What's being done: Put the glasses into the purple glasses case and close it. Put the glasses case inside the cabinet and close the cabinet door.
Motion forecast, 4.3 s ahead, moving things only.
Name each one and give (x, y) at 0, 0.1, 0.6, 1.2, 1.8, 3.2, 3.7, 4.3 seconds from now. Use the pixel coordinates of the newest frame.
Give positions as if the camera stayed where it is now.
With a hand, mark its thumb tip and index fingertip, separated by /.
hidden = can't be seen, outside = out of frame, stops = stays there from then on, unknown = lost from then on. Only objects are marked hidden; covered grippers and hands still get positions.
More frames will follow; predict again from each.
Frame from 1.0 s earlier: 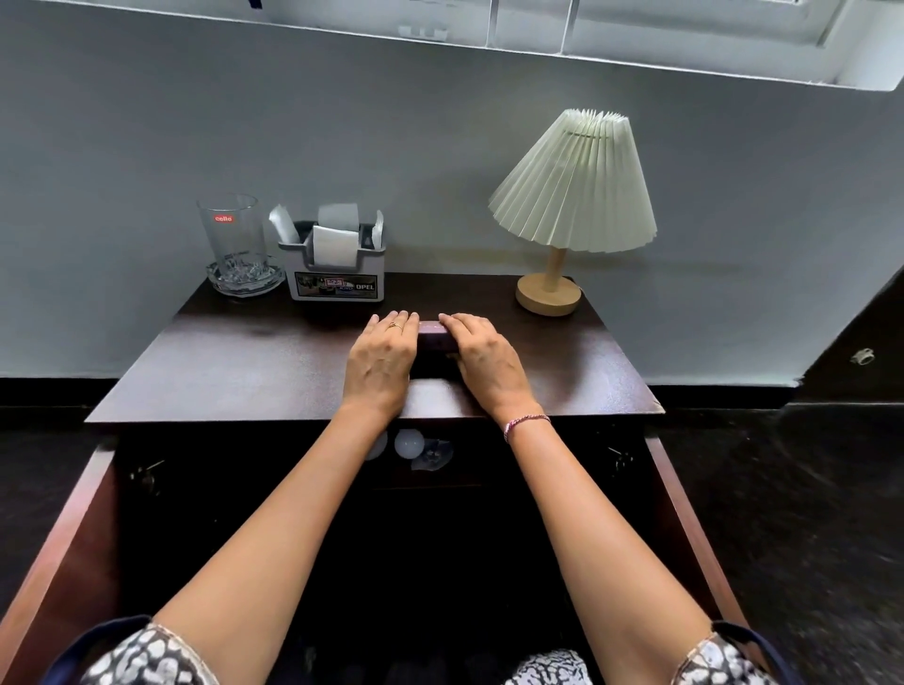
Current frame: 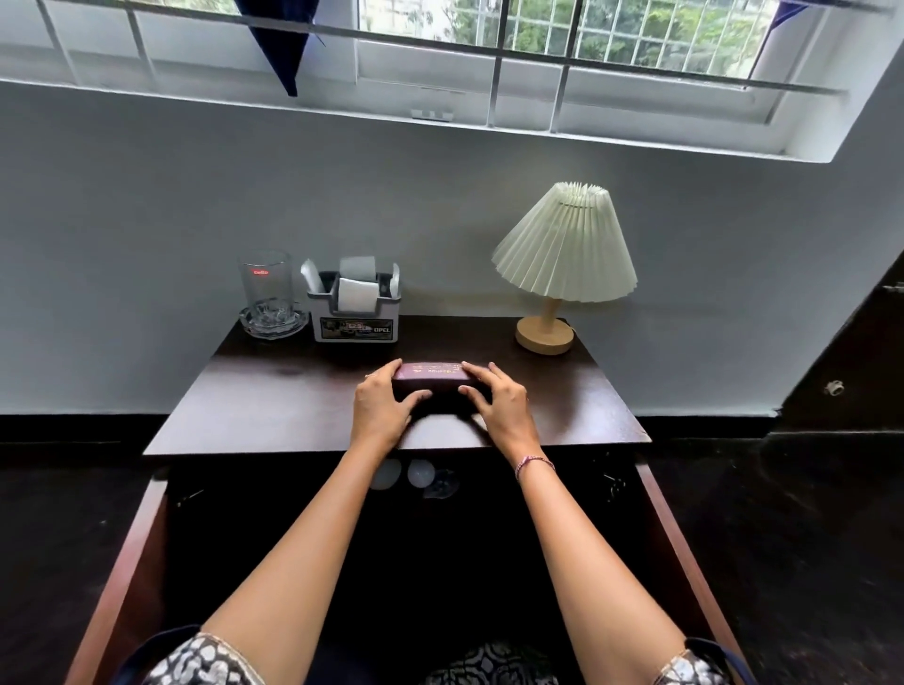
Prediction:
purple glasses case: (432, 376) (431, 376) (438, 376) (466, 413) (481, 479) (499, 481) (493, 478) (492, 474)
left hand: (429, 390)/(397, 358) (423, 384)/(398, 359) (420, 386)/(401, 367) (441, 424)/(418, 406) (456, 503)/(432, 475) (488, 520)/(479, 471) (497, 539)/(478, 479) (499, 525)/(474, 470)
right hand: (462, 388)/(465, 362) (465, 386)/(465, 363) (465, 384)/(471, 369) (504, 414)/(516, 398) (520, 491)/(538, 463) (525, 519)/(528, 477) (514, 525)/(516, 476) (505, 528)/(507, 470)

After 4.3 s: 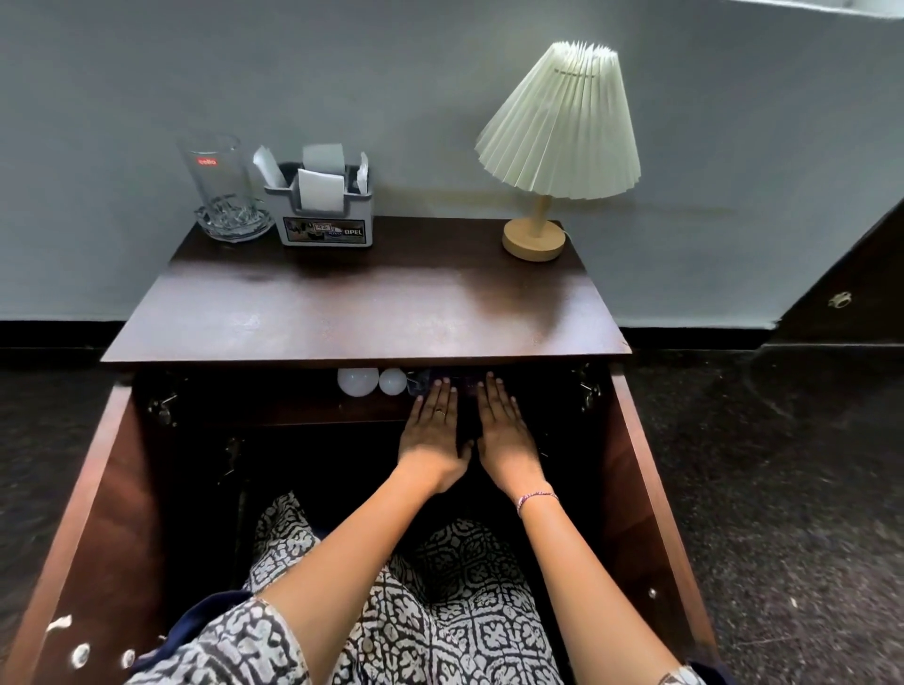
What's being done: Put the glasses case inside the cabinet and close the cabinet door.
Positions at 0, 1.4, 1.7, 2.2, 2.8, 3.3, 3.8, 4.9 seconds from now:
brown wooden cabinet door: (102, 544) (102, 544) (102, 544) (102, 544) (102, 544) (102, 544) (177, 518) (249, 463)
brown wooden cabinet door: (647, 523) (647, 523) (647, 523) (647, 523) (647, 523) (647, 523) (586, 494) (522, 429)
left hand: (472, 431)/(451, 380) (443, 398)/(432, 342) (446, 392)/(430, 341) (428, 431)/(401, 360) (212, 618)/(156, 536) outside/(44, 621) (197, 595)/(180, 559) (323, 487)/(306, 532)
right hand: (480, 433)/(484, 380) (453, 374)/(470, 346) (462, 392)/(472, 343) (502, 450)/(525, 385) (603, 628)/(653, 535) (629, 670)/(671, 581) (557, 592)/(587, 551) (427, 480)/(442, 510)

